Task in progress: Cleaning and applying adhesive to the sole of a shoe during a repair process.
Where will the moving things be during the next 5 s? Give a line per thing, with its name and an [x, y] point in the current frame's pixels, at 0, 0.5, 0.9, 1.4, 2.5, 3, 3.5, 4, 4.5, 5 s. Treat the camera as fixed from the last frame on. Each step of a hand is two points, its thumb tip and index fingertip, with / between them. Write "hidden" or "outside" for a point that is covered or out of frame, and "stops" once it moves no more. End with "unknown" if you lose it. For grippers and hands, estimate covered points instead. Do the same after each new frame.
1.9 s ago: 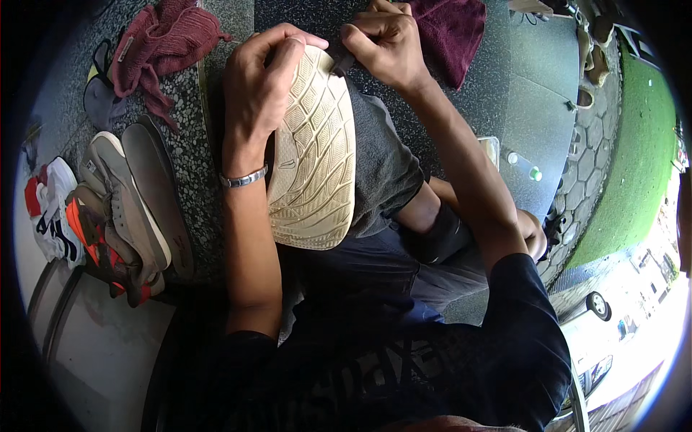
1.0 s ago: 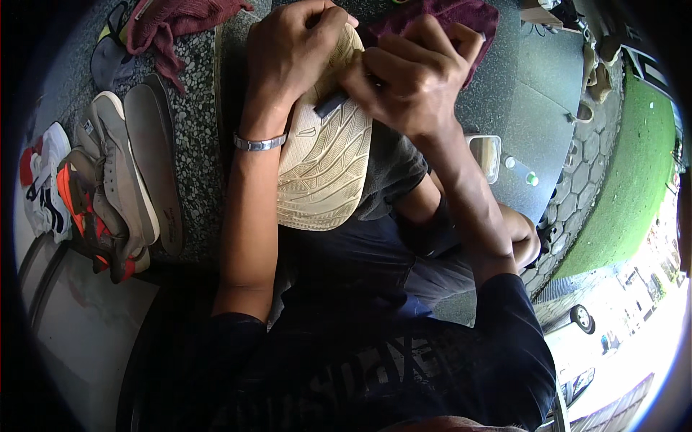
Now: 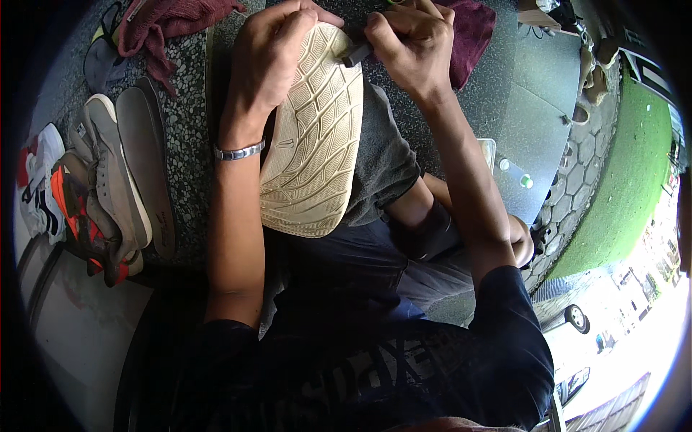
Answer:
sneaker with cream sole: [314, 132] [317, 133] [320, 131] [319, 133] [328, 141] [323, 148] [316, 154] [323, 134] [318, 137] [314, 134]
small black brush: [359, 53] [382, 48] [379, 40] [371, 49] [344, 99] [326, 107] [309, 120] [338, 101] [371, 83] [405, 66]
dark purple cloth: [470, 35] [470, 35] [470, 35] [470, 35] [470, 35] [470, 35] [470, 35] [418, 24] [350, 21] [377, 70]
left hand: [306, 10]/[334, 21] [306, 13]/[334, 28] [312, 12]/[338, 27] [312, 14]/[337, 30] [336, 7]/[339, 22] [331, 4]/[336, 22] [331, 11]/[331, 26] [317, 8]/[338, 19] [294, 13]/[303, 14] [292, 6]/[319, 17]
right hand: [370, 19]/[391, 40] [389, 24]/[398, 43] [382, 12]/[401, 33] [374, 19]/[393, 43] [365, 63]/[382, 64] [348, 58]/[379, 75] [323, 77]/[357, 83] [418, 27]/[450, 13] [361, 34]/[362, 14] [392, 99]/[372, 89]

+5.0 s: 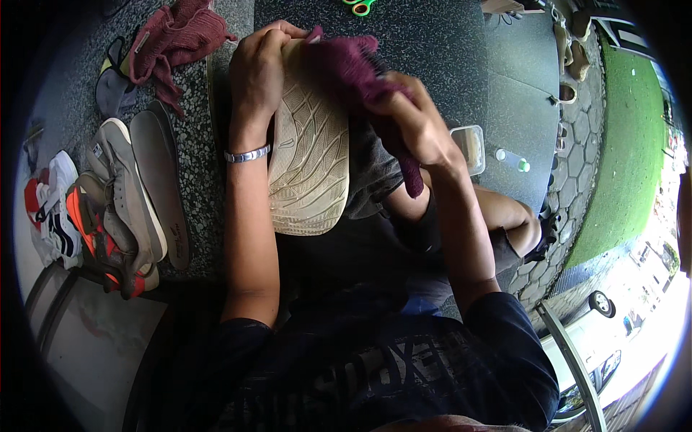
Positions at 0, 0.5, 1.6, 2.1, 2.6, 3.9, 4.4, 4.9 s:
sneaker with cream sole: [309, 143] [299, 155] [280, 142] [288, 138] [297, 146] [279, 142] [287, 143] [285, 143]
small black brush: [377, 68] [301, 67] [376, 127] [373, 112] [380, 115] [362, 108] stops
dark purple cloth: [351, 73] [310, 43] [436, 63] stops
left hand: [276, 32]/[301, 39] [260, 33]/[282, 34] [235, 44]/[264, 41] [252, 44]/[277, 44] [266, 51]/[289, 52] [242, 49]/[265, 47] [257, 46]/[279, 46] [253, 37]/[256, 43]
right hand: [369, 97]/[354, 94] [307, 95]/[306, 81] [365, 126]/[383, 133] [376, 117]/[367, 100] [368, 123]/[376, 104] [358, 109]/[361, 112] [364, 112]/[369, 110] [365, 110]/[365, 109]

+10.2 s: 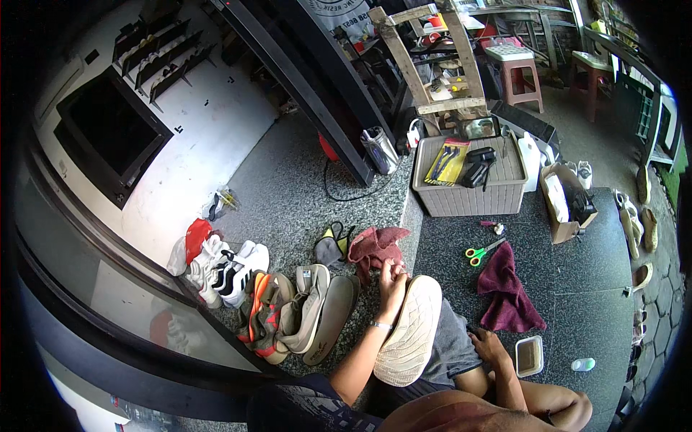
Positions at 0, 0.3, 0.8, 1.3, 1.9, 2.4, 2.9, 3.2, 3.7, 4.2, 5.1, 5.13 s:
small black brush: [472, 330] [471, 330] [474, 331] [475, 330] [473, 331] [474, 331] [474, 331] [474, 330] [522, 305] [619, 363] hidden hidden
left hand: [406, 272]/[399, 263] [404, 272]/[397, 263] [402, 272]/[398, 265] [402, 268]/[402, 265] [399, 267]/[399, 265] [400, 268]/[398, 263] [400, 266]/[400, 267] [401, 266]/[400, 265] [405, 268]/[406, 265] [236, 359]/[174, 307] [198, 348]/[129, 298] [200, 342]/[131, 291]
right hand: [468, 334]/[476, 336] [467, 334]/[475, 337] [468, 334]/[476, 335] [472, 334]/[477, 334] [471, 334]/[478, 336] [471, 337]/[476, 336] [470, 335]/[476, 337] [470, 334]/[476, 337] [510, 306]/[509, 313] unknown

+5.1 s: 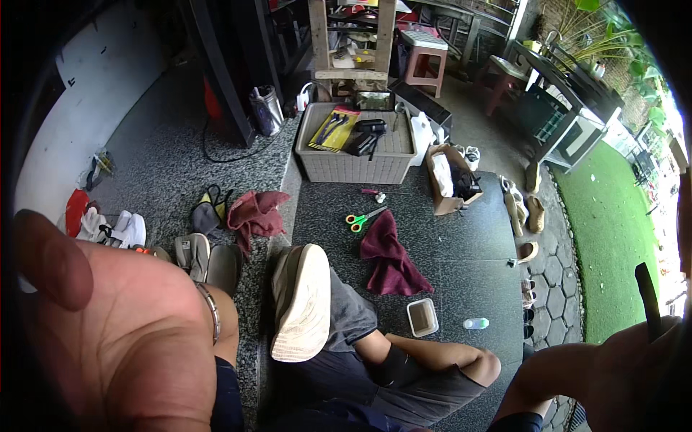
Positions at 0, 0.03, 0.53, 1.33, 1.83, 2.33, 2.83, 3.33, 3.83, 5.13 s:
small black brush: [648, 296] [647, 286] [665, 301] [459, 318] [440, 317] [431, 318] [406, 290] [325, 274] [331, 269] [345, 274]
dark purple cloth: [391, 257] [391, 257] [391, 257] [391, 257] [391, 257] [391, 257] [391, 257] [391, 257] [391, 257] [333, 302]

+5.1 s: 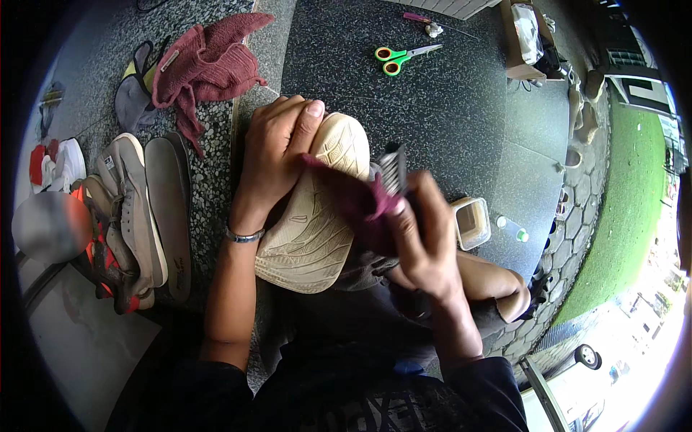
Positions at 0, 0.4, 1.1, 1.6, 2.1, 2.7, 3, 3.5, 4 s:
sneaker with cream sole: [315, 207] [331, 185] [313, 199] [313, 199] [311, 204] [314, 207] [318, 208] stops
small black brush: [395, 173] [284, 244] [475, 228] [490, 230] [487, 226] [466, 195] [382, 174] [351, 177] [411, 155]
dark purple cloth: [362, 205] [373, 211] [454, 132] stops
left hand: [319, 104]/[313, 121] [323, 100]/[316, 120] [297, 94]/[301, 121] [296, 100]/[300, 121] [303, 105]/[304, 124] [313, 124]/[316, 126] [315, 121]/[325, 124] [319, 118]/[311, 137] [317, 114]/[315, 131]
right hand: [383, 202]/[387, 198] [324, 233]/[328, 214] [487, 244]/[484, 231] [499, 244]/[501, 235] [502, 241]/[500, 231] [476, 213]/[482, 200] [396, 148]/[421, 155] [361, 122]/[385, 141] [422, 113]/[441, 143]

